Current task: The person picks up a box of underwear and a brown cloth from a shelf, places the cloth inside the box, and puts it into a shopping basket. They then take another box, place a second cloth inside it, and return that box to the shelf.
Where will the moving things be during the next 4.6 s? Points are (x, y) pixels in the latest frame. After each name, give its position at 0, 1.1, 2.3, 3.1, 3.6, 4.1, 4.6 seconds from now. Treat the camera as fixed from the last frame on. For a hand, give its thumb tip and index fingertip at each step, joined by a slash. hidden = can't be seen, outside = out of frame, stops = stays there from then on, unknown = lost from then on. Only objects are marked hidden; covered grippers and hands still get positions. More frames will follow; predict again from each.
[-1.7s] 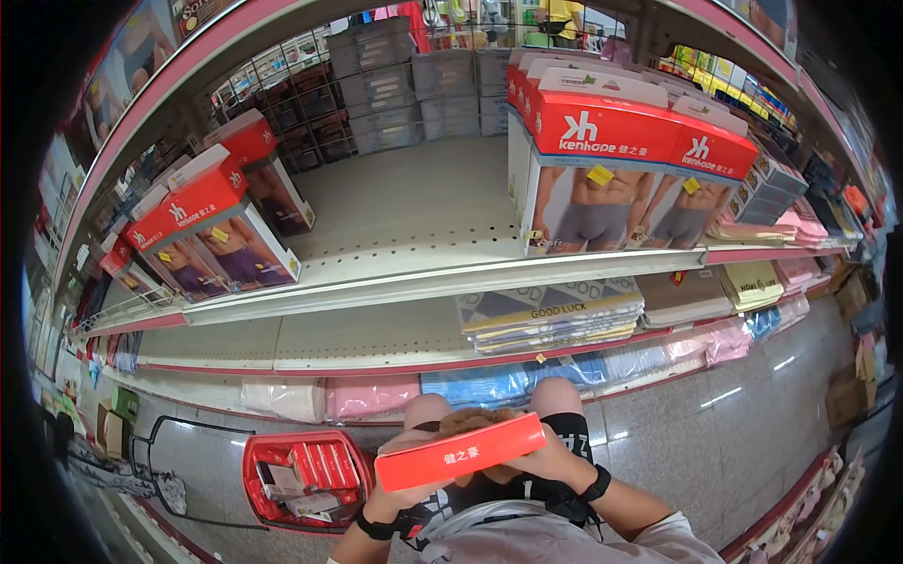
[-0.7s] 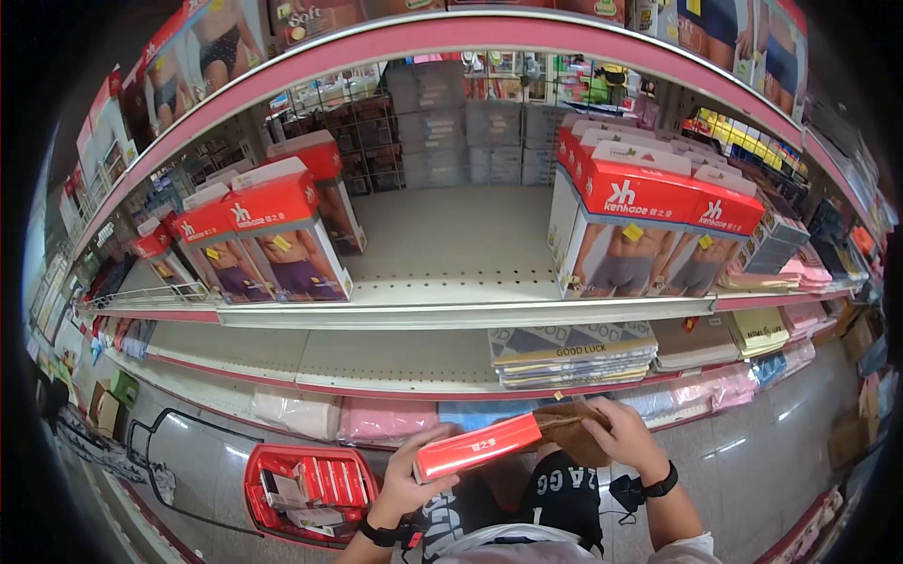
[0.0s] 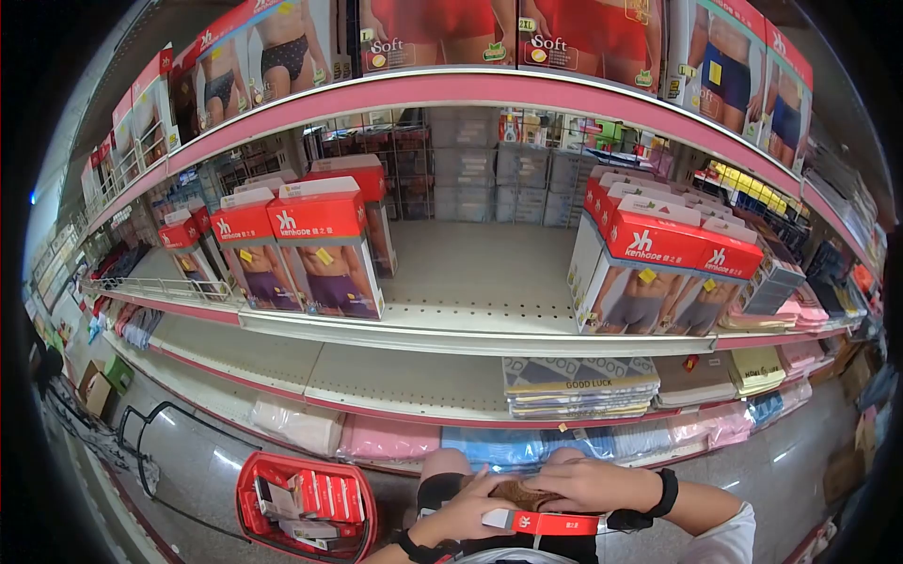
red and white box of purple underwear: (543, 523) (548, 520) (549, 513) (531, 511) (514, 513) (508, 510) (521, 511)
brown cloth: (522, 495) (549, 494) (531, 484) (532, 477) (525, 472) (525, 468) (535, 469)
left hand: (510, 532)/(520, 510) (518, 532)/(532, 509) (519, 527)/(530, 503) (503, 518)/(509, 497) (464, 516)/(486, 493) (470, 511)/(485, 493) (480, 512)/(495, 496)
right hand: (546, 507)/(531, 485) (543, 486)/(541, 482) (558, 489)/(545, 481) (573, 488)/(562, 476) (588, 473)/(586, 464) (595, 467)/(593, 458) (597, 461)/(595, 452)

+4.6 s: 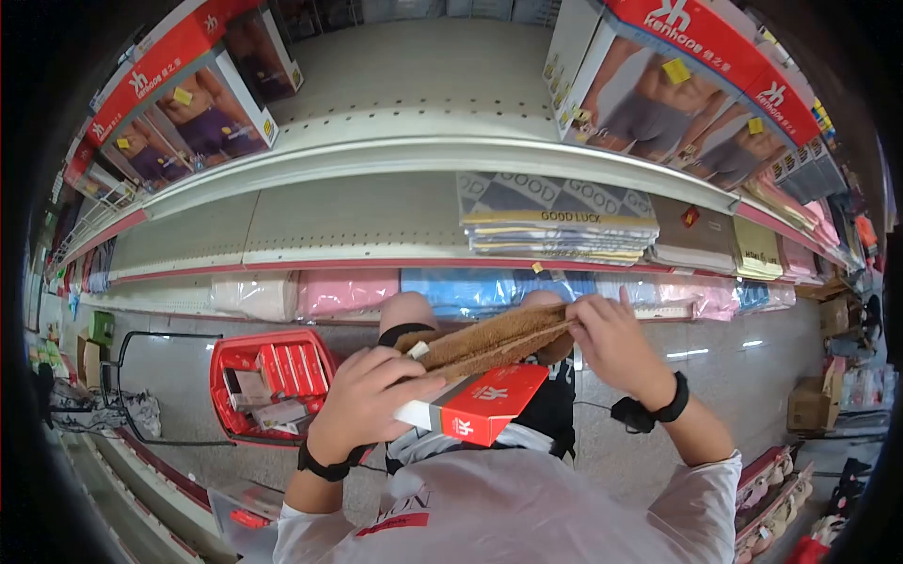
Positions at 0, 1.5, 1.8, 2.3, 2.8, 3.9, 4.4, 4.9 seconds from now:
red and white box of purple underwear: (477, 403) (453, 390) (458, 397) (449, 388) (435, 338) (442, 296) (400, 309) (415, 313)
brown cloth: (497, 340) (482, 338) (484, 343) (496, 351) (552, 365) (505, 305) (462, 284) (522, 387)
left hand: (424, 403)/(440, 382) (397, 403)/(414, 376) (404, 404)/(422, 377) (400, 400)/(409, 371) (404, 380)/(384, 340) (468, 384)/(451, 321) (375, 334)/(406, 315) (348, 343)/(387, 313)
right hand: (580, 331)/(579, 318) (564, 341)/(562, 332) (567, 341)/(565, 332) (555, 344)/(565, 326) (571, 361)/(553, 355) (472, 333)/(481, 286) (462, 369)/(469, 303) (497, 359)/(473, 338)

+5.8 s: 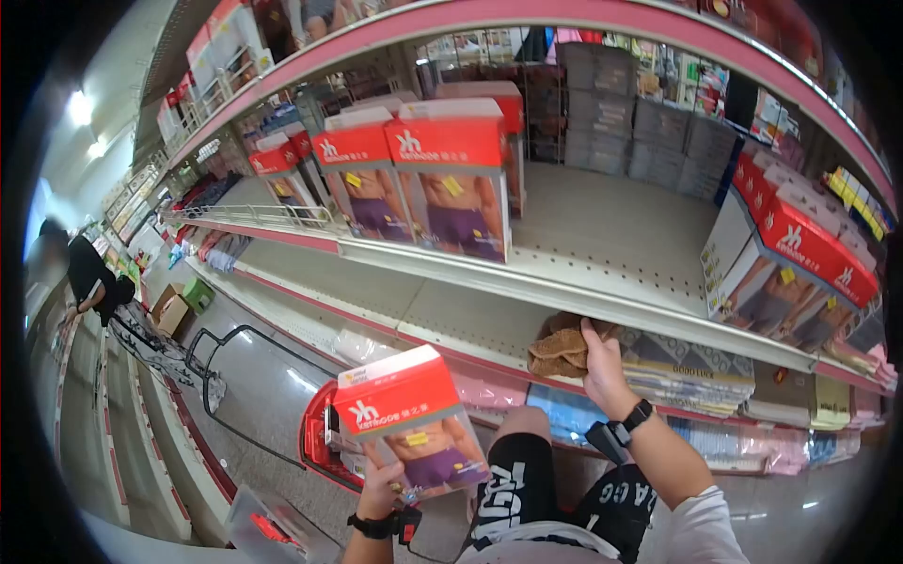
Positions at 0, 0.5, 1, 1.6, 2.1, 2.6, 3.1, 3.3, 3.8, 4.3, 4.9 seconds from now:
red and white box of purple underwear: (412, 427) (288, 417) (160, 376) (398, 277) (434, 295) (517, 251) (331, 175) (219, 181) (205, 197) (203, 181) (271, 167)
red and white box of purple underwear: (456, 186) (456, 186) (456, 186) (456, 186) (456, 186) (456, 186) (456, 186) (456, 186) (473, 191) (476, 173) (576, 216)
left hand: (400, 466)/(388, 425) (279, 464)/(278, 430) (140, 454)/(148, 417) (351, 337)/(361, 286) (408, 358)/(423, 303) (457, 313)/(473, 270) (261, 203)/(272, 196) (201, 230)/(198, 204) (173, 252)/(178, 228) (170, 238)/(172, 215) (228, 211)/(234, 198)
right hand: (580, 324)/(580, 315) (597, 426)/(584, 407) unknown

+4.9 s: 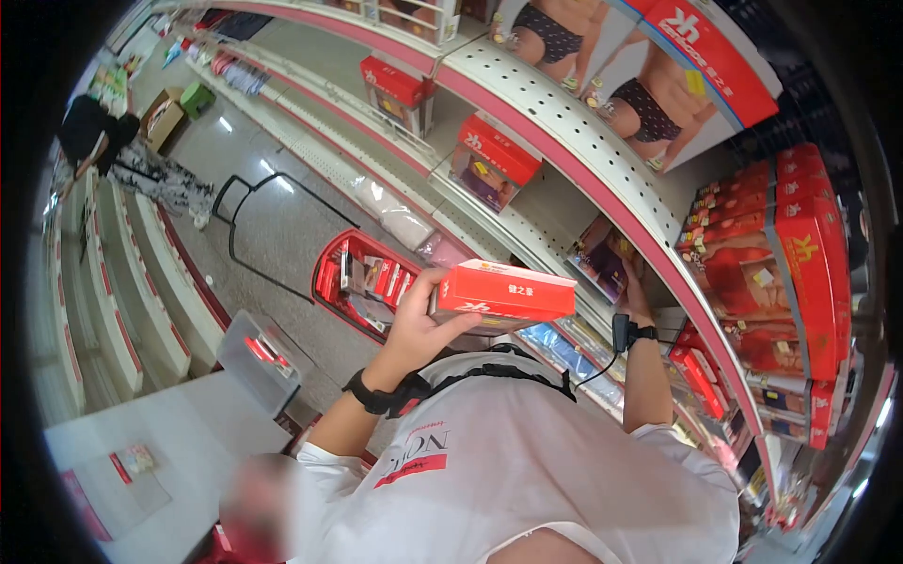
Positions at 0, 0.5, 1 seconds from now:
red and white box of purple underwear: (504, 298) (538, 283) (572, 259)
left hand: (477, 317)/(457, 276) (502, 294)/(500, 248) (466, 141)/(455, 115)
right hand: (623, 261)/(620, 252) (588, 285)/(607, 257) (587, 269)/(607, 256)

